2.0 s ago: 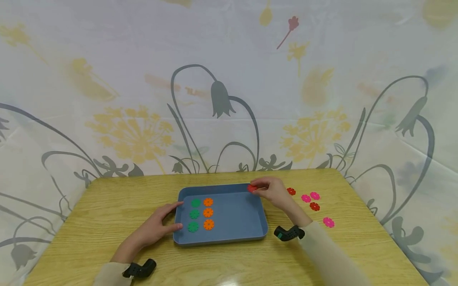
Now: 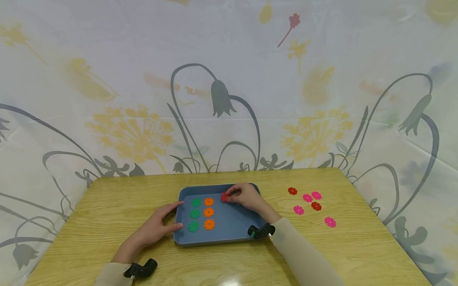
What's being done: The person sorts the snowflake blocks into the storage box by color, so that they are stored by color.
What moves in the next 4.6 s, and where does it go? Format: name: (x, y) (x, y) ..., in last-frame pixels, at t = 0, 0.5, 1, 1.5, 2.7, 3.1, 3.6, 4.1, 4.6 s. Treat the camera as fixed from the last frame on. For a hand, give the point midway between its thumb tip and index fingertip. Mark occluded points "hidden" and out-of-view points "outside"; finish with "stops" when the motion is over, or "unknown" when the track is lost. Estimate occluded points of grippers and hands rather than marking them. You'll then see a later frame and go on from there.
right hand: (229, 197) (228, 199) (228, 198) (227, 196) (258, 184) (283, 190) (303, 196) (301, 191) (291, 190)

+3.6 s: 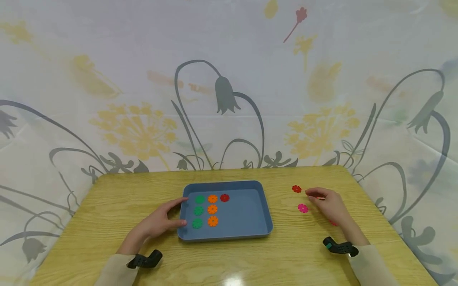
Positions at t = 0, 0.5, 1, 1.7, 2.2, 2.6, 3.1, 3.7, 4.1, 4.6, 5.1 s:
red snowflake block: (296, 189) (296, 189) (295, 189) (296, 189) (297, 188) (299, 186) (287, 182) (261, 184) (244, 188) (233, 191) (228, 196)
right hand: (307, 194) (305, 189) (295, 188) (294, 189) (295, 187) (296, 186) (285, 183) (262, 182) (245, 186) (234, 190) (232, 195)

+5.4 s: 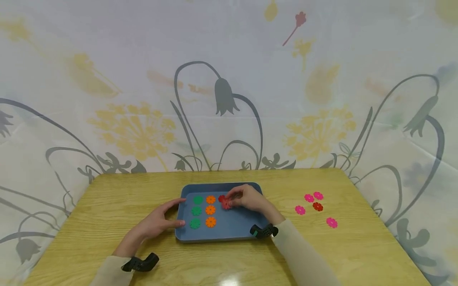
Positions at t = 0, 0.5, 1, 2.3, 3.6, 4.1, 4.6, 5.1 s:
right hand: (230, 201) (229, 204) (228, 205) (288, 187) (319, 204) stops

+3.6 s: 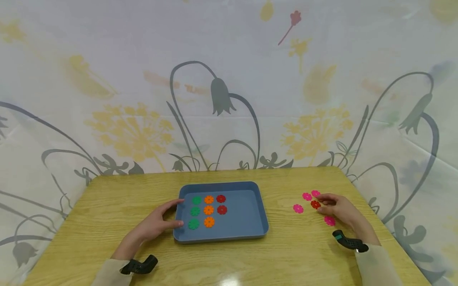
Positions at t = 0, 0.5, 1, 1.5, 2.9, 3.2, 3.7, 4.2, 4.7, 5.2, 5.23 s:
red snowflake block: (316, 204) (316, 204) (316, 204) (315, 203) (291, 192) (273, 195) (247, 206) (234, 215) (225, 220) stops
right hand: (317, 203) (317, 203) (315, 203) (315, 204) (294, 190) (276, 194) (250, 206) (236, 212) (229, 216) stops

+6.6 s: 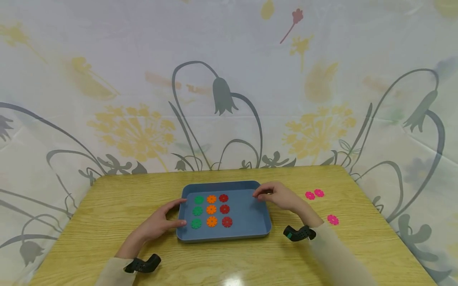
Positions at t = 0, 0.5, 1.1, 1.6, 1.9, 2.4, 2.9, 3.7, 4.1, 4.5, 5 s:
pink snowflake block: (301, 208) (301, 208) (301, 208) (300, 207) (300, 208) (301, 206) (300, 202) (279, 188) (262, 187) (249, 189) (240, 189)
right hand: (258, 196) (293, 196) (299, 207) (299, 207) (299, 208) (301, 202) (300, 196) (281, 186) (265, 186) (252, 187) (242, 188)

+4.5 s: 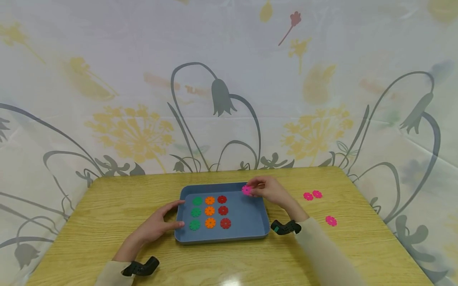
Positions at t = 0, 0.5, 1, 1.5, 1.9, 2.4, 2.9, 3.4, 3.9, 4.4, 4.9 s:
pink snowflake block: (248, 190) (238, 190) (234, 193) (233, 195) stops
right hand: (250, 188) (241, 189) (236, 191) (236, 192) (236, 191) (236, 194) (237, 192) (258, 183) (312, 187) (317, 191) (316, 193)

